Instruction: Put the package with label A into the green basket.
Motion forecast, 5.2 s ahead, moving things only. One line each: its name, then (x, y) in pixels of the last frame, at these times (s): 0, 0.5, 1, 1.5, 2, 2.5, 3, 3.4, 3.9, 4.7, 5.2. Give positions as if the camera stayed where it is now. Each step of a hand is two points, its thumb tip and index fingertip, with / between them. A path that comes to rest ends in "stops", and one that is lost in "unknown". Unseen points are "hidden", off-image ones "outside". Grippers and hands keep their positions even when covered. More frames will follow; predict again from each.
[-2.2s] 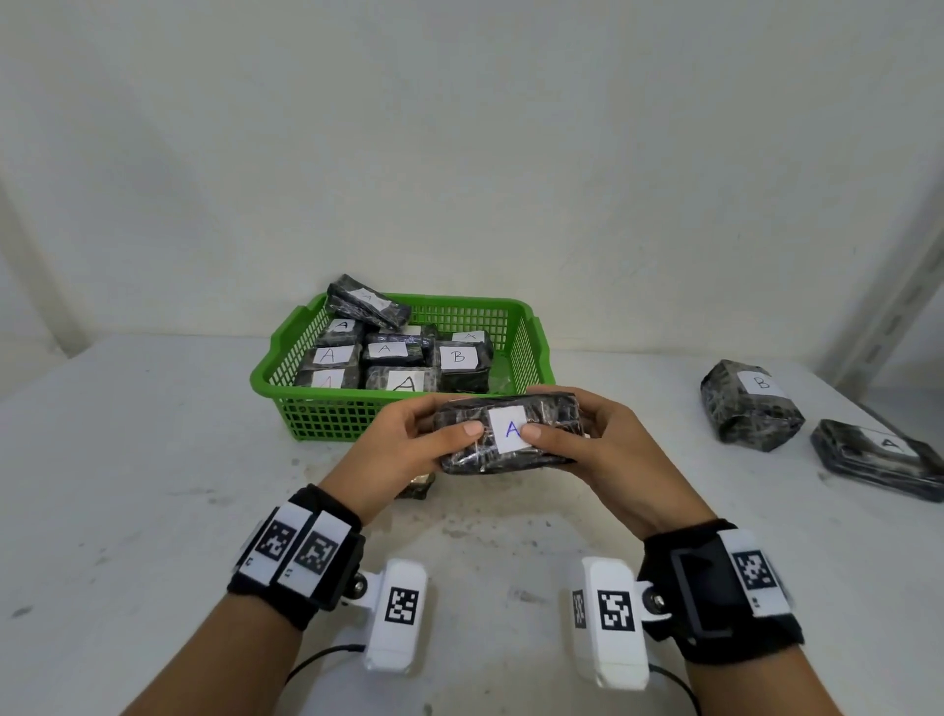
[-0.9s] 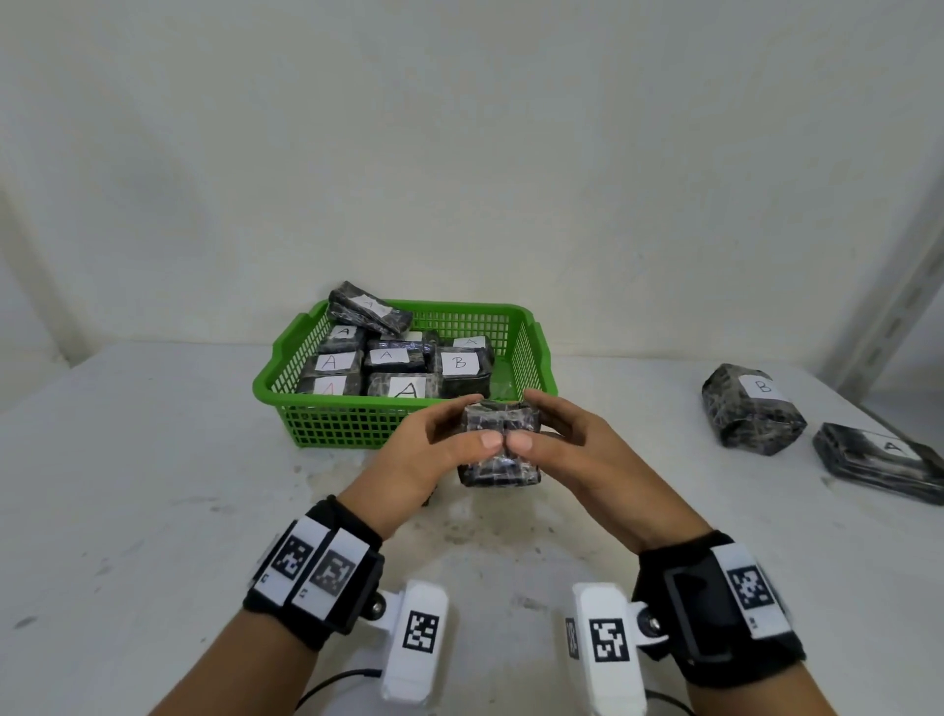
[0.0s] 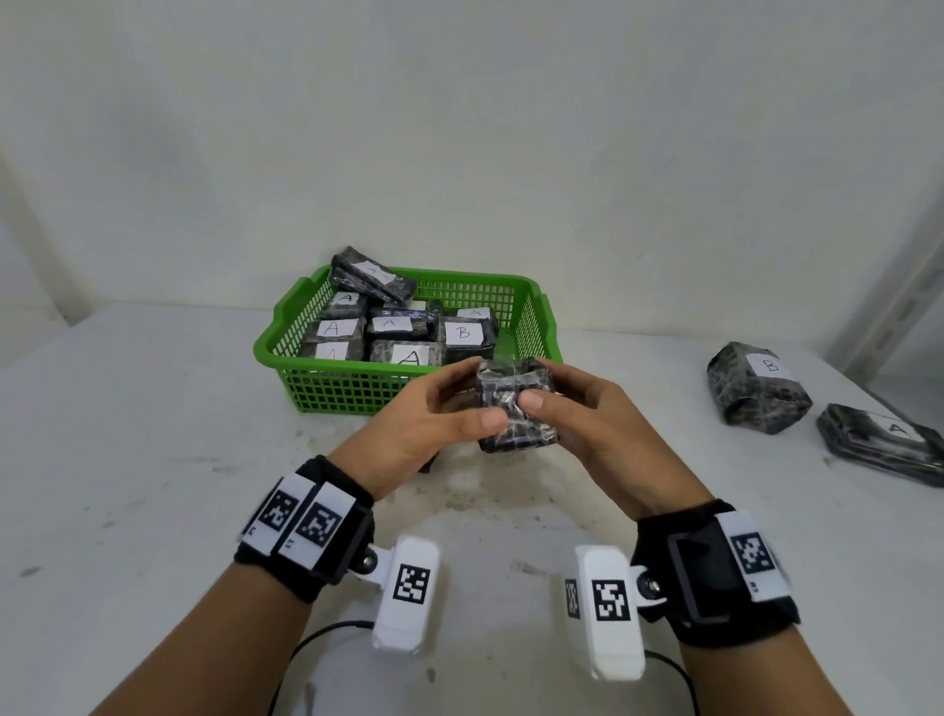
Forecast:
dark wrapped package labeled A: (516, 406) (517, 407) (517, 395) (525, 400) (507, 402) (519, 425) (513, 387) (488, 293) (460, 278) (450, 290) (445, 288)
left hand: (512, 422)/(505, 370) (517, 400)/(492, 335) (516, 437)/(501, 343) (521, 426)/(515, 365) (510, 429)/(495, 351) (507, 468)/(510, 358) (480, 383)/(489, 366) (423, 223)/(420, 247) (326, 268)/(319, 270) (319, 279)/(315, 279) (317, 278)/(317, 293)
right hand: (518, 402)/(515, 358) (522, 405)/(522, 368) (536, 388)/(504, 393) (536, 407)/(531, 347) (519, 446)/(526, 340) (543, 372)/(514, 381) (550, 361)/(537, 372) (515, 276)/(515, 285) (478, 271)/(489, 282) (459, 282)/(487, 299) (455, 288)/(480, 300)

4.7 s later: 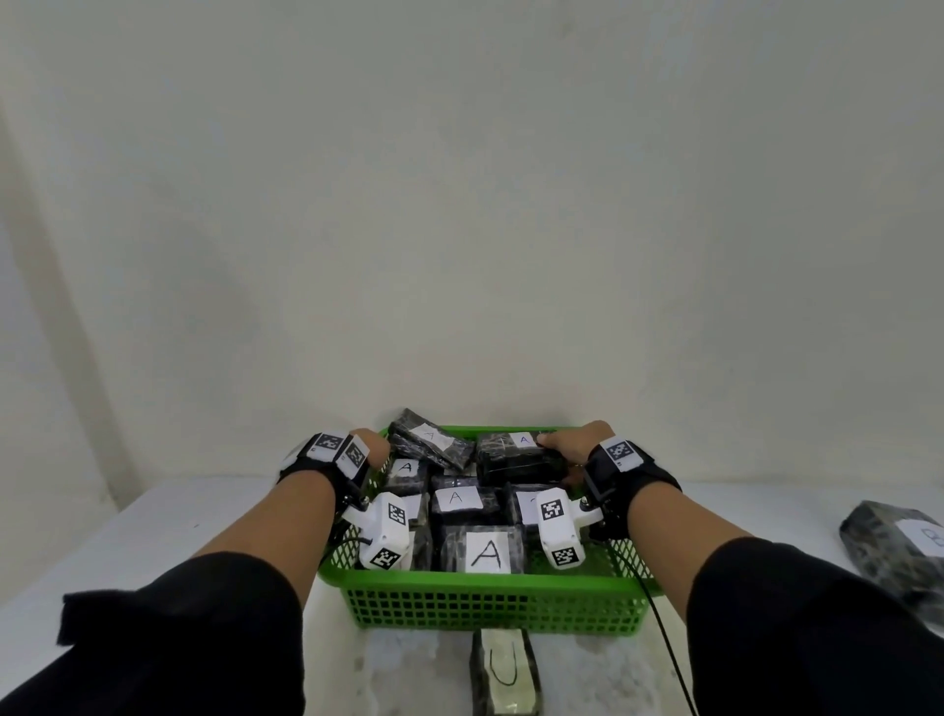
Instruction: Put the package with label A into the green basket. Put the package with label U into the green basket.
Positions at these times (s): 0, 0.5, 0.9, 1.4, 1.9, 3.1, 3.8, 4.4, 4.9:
small dark package with cream U label: (506, 673) (506, 673) (506, 673) (506, 673) (506, 673) (513, 662) (553, 630) (572, 625) (579, 631)
right hand: (525, 442)/(555, 456) (523, 450)/(552, 462) (529, 441)/(555, 459) (533, 392)/(566, 373) (510, 489)/(558, 398) outside/(528, 651) (568, 674)/(565, 611) (589, 640)/(584, 598) (601, 642)/(597, 616)

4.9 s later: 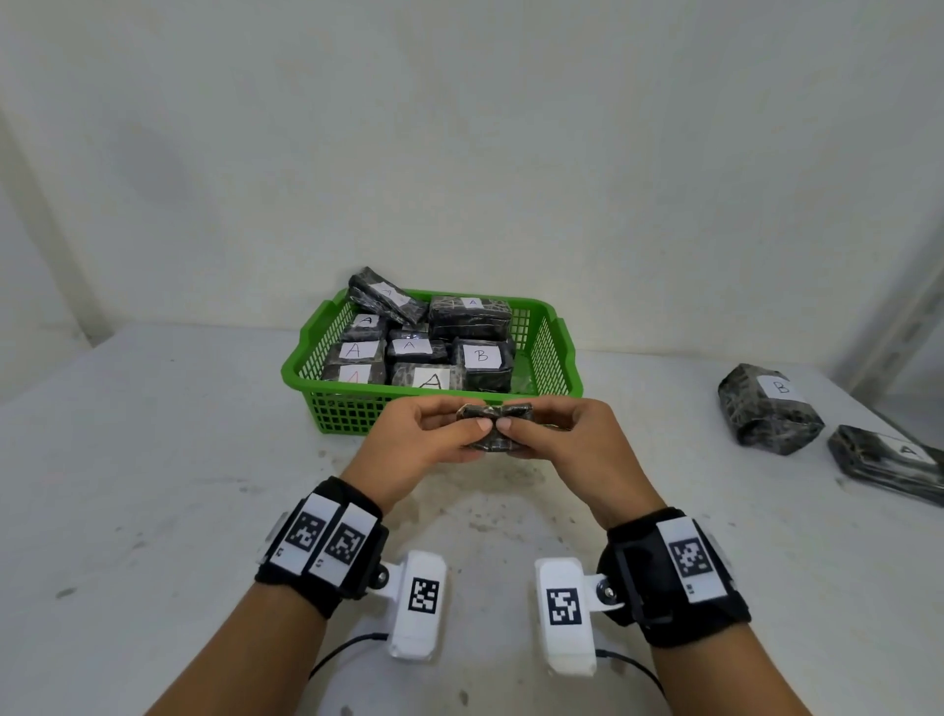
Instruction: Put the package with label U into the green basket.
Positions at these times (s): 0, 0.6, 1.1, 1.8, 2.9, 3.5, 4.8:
left hand: (480, 430)/(483, 411) (488, 449)/(493, 412) (494, 459)/(498, 421) (495, 458)/(497, 412) (494, 444)/(487, 385) (493, 442)/(485, 385) (489, 436)/(493, 382)
right hand: (505, 424)/(506, 411) (504, 427)/(508, 416) (499, 430)/(504, 415) (498, 436)/(508, 408) (500, 413)/(498, 403) (507, 410)/(499, 403) (511, 410)/(492, 398)

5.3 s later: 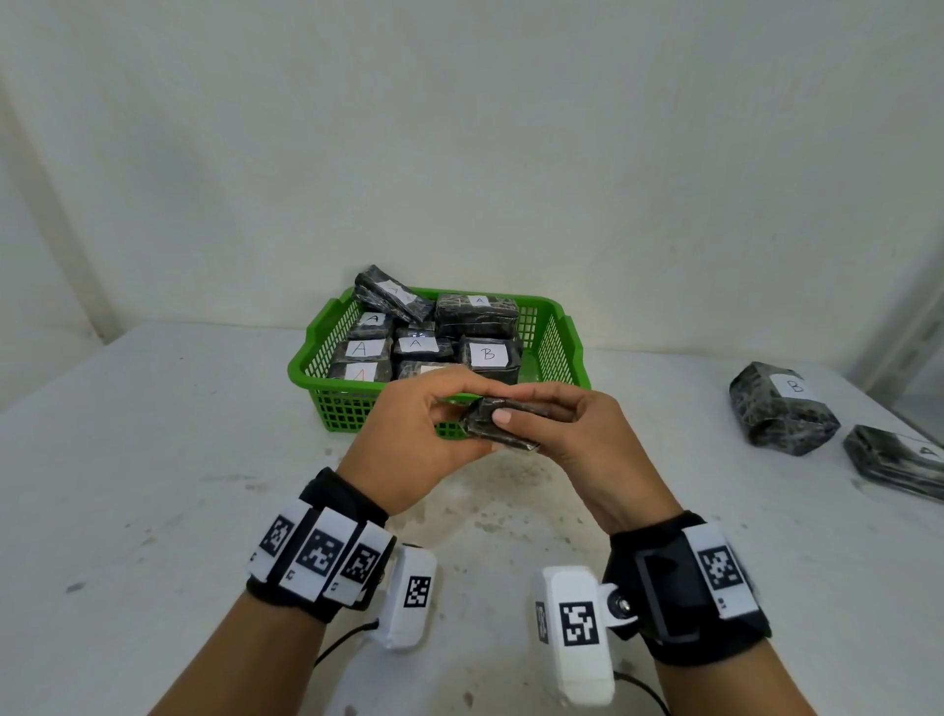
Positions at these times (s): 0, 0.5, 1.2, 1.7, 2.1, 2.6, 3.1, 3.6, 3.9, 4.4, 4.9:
small dark package with cream U label: (504, 422) (503, 424) (507, 405) (512, 416) (512, 414) (510, 404) (493, 401) (507, 403) (505, 407) (507, 409) (512, 392)
left hand: (503, 442)/(511, 389) (506, 443)/(508, 394) (501, 433)/(497, 370) (497, 439)/(505, 381) (497, 439)/(505, 380) (501, 434)/(498, 360) (498, 426)/(493, 379) (500, 425)/(498, 383) (506, 433)/(510, 384) (512, 434)/(509, 386) (522, 443)/(505, 351)
right hand: (502, 419)/(505, 395) (495, 416)/(499, 399) (514, 404)/(510, 379) (512, 423)/(507, 401) (511, 418)/(507, 404) (513, 414)/(514, 391) (504, 413)/(497, 389) (504, 413)/(511, 375) (504, 421)/(504, 382) (504, 411)/(510, 382) (530, 398)/(521, 385)

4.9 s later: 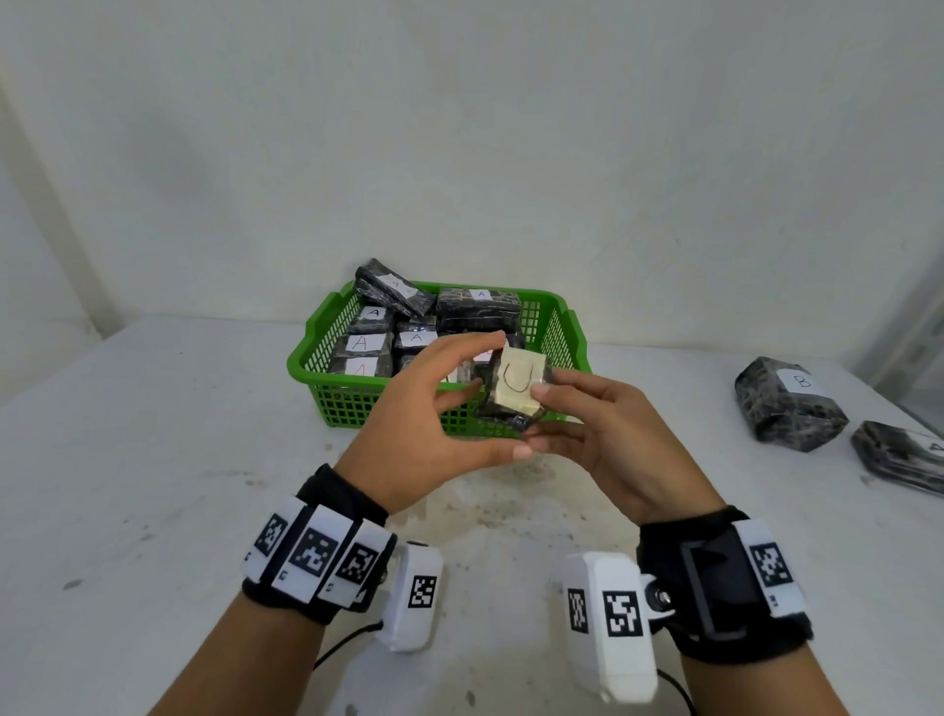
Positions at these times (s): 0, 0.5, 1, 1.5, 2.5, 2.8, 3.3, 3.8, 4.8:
small dark package with cream U label: (515, 387) (507, 396) (517, 419) (507, 406) (508, 406) (506, 400) (508, 353) (496, 379) (488, 381)
left hand: (526, 439)/(508, 345) (505, 415)/(497, 363) (516, 434)/(521, 383) (506, 426)/(508, 375) (489, 407)/(487, 377) (488, 393)/(495, 375) (433, 296)/(438, 297) (357, 324)/(337, 327) (329, 331)/(329, 342)
right hand: (534, 393)/(524, 380) (519, 389)/(515, 367) (507, 405)/(503, 398) (517, 400)/(505, 396) (527, 390)/(526, 383) (526, 382)/(518, 363) (520, 342)/(533, 336) (508, 379)/(523, 378) (496, 387)/(519, 381)

